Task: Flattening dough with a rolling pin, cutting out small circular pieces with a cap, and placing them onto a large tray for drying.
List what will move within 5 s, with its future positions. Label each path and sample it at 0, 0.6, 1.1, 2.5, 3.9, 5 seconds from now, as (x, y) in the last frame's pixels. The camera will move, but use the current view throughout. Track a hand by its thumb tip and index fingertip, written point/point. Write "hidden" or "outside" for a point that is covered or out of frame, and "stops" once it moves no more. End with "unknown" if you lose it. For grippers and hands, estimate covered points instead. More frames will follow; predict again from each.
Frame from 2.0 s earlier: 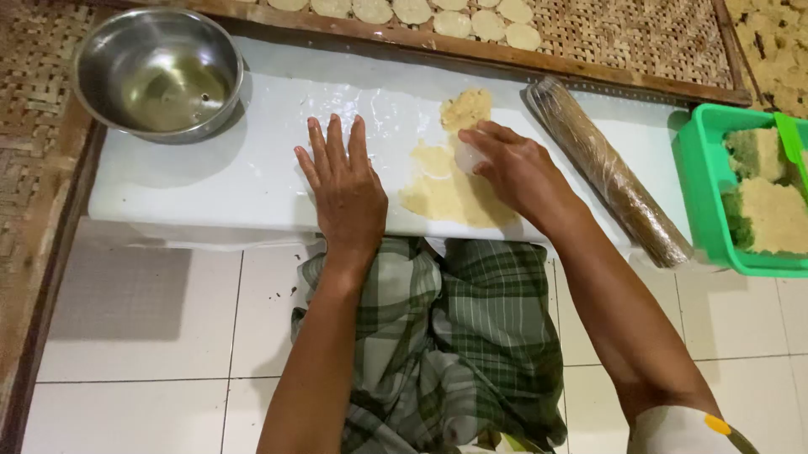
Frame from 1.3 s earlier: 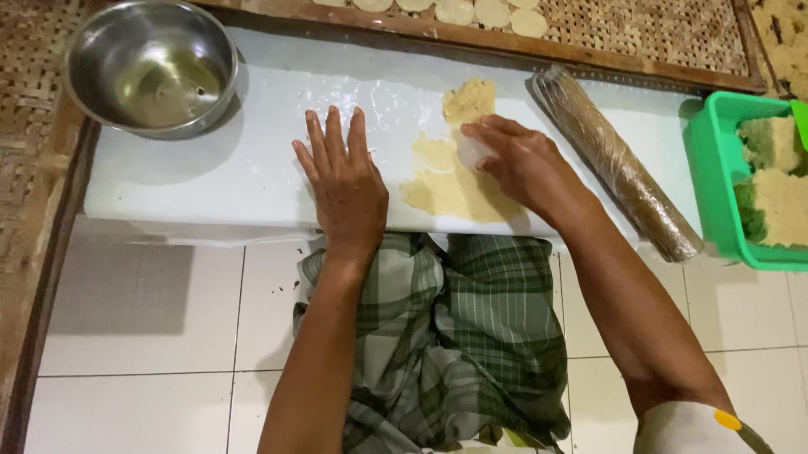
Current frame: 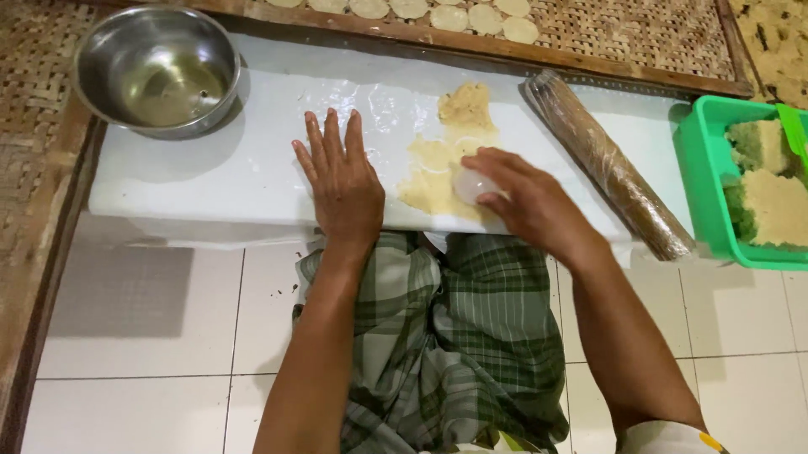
translucent white plastic cap: (472, 185) (431, 192) (434, 190) (450, 181) (436, 193) (492, 184)
right hand: (476, 202)/(462, 161) (444, 205)/(420, 168) (444, 206)/(425, 168) (455, 201)/(436, 165) (444, 207)/(423, 170) (496, 201)/(485, 158)

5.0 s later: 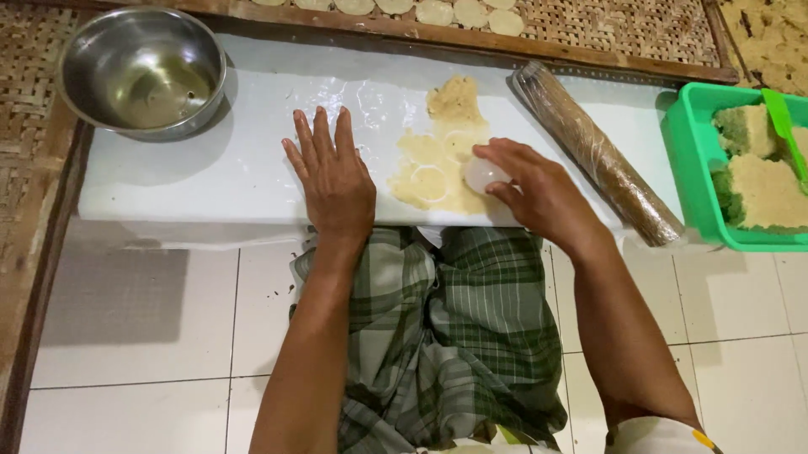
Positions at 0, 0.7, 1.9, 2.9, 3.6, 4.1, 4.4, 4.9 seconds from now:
translucent white plastic cap: (484, 174) (460, 176) (462, 176) (569, 155) (497, 163) stops
right hand: (488, 191)/(475, 147) (470, 189)/(452, 150) (472, 188)/(452, 153) (574, 174)/(582, 131) (503, 178)/(492, 138) (503, 179)/(489, 140) stops

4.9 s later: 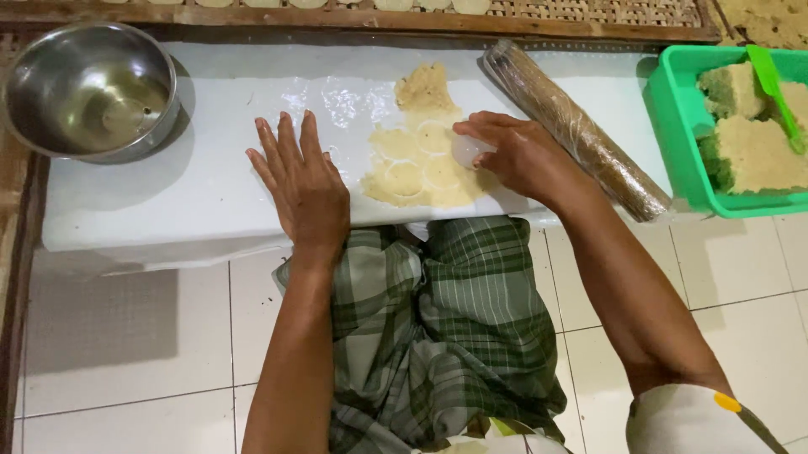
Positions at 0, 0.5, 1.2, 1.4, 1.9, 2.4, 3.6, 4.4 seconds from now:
translucent white plastic cap: (467, 149) (468, 152) (535, 129) (501, 143) (470, 147) (474, 148) (476, 180) (477, 180)
right hand: (476, 164)/(457, 128) (477, 165)/(458, 127) (538, 148)/(536, 100) (502, 161)/(489, 122) (479, 166)/(458, 127) (479, 163)/(462, 129) (487, 200)/(468, 159) (485, 202)/(466, 162)

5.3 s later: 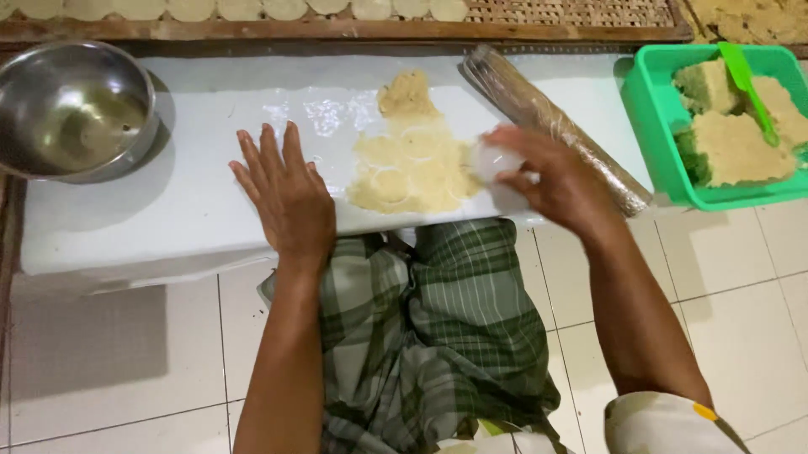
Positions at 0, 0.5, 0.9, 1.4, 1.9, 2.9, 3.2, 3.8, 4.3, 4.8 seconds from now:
translucent white plastic cap: (496, 161) (531, 155) (558, 136) stops
left hand: (311, 169)/(289, 127) (310, 166)/(289, 126) (303, 163)/(307, 136) (342, 157)/(373, 117) (327, 169)/(351, 136) (336, 186)/(353, 146) (362, 184)/(359, 172) (354, 156)/(362, 154) (350, 168)/(357, 152) (360, 217)/(358, 201)
right hand: (496, 182)/(484, 141) (548, 180)/(522, 138) (548, 130)/(518, 96) (507, 104)/(482, 72) (499, 111)/(474, 82) (491, 115)/(464, 85) (491, 117)/(465, 87) (489, 119)/(467, 88) (486, 119)/(465, 91) (486, 124)/(464, 95)

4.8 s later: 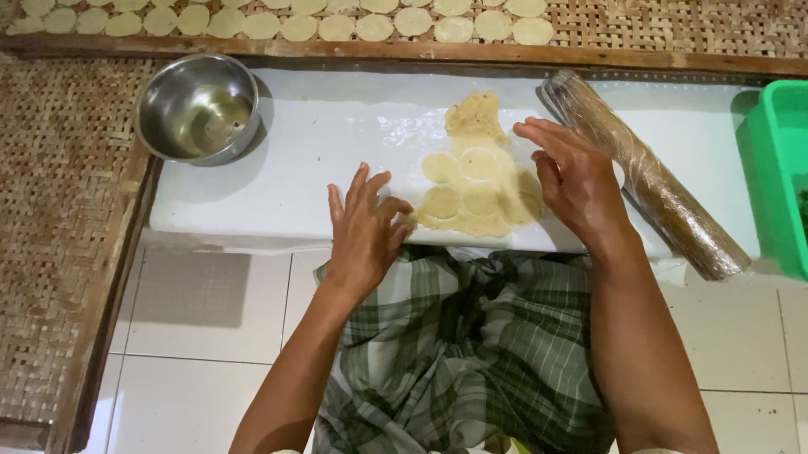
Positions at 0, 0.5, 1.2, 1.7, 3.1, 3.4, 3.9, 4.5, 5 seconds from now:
ragged scrap of yellow dough: (444, 228) (452, 223) (472, 221) (466, 227) (587, 216) (593, 160) (515, 121) stops
left hand: (406, 229)/(406, 214) (436, 219)/(431, 202) (430, 198)/(417, 185) (415, 192)/(409, 174) (387, 172)/(387, 152) (382, 171)/(386, 150) (385, 178)/(395, 158) (386, 188)/(397, 160) (389, 184)/(398, 159)
right hand: (543, 156)/(519, 126) (459, 211)/(446, 172) (483, 208)/(466, 198) (461, 235)/(466, 219) (624, 219)/(611, 207) (628, 155)/(614, 143) (530, 112)/(527, 101) (498, 192)/(466, 180) (490, 198)/(454, 186)

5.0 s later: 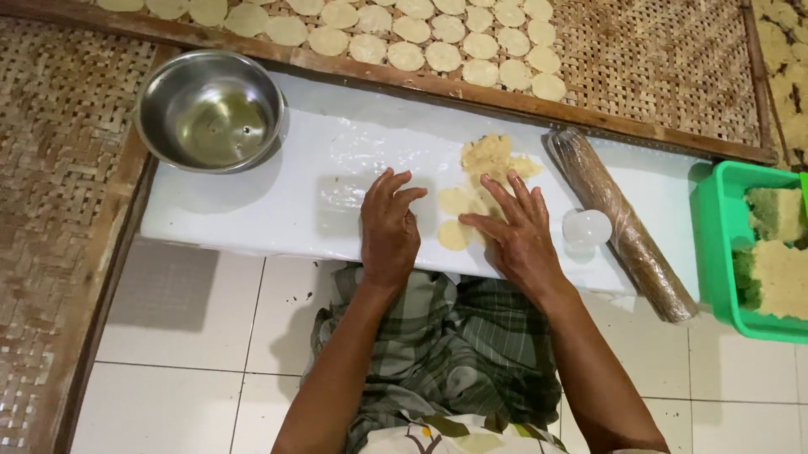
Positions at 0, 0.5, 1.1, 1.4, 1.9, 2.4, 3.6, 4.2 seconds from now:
right hand: (494, 235)/(464, 221) (489, 234)/(466, 222) (494, 225)/(485, 215) (475, 223)/(479, 212) (493, 210)/(487, 199) (514, 196)/(489, 182) (497, 183)/(487, 142) (568, 175)/(545, 155)

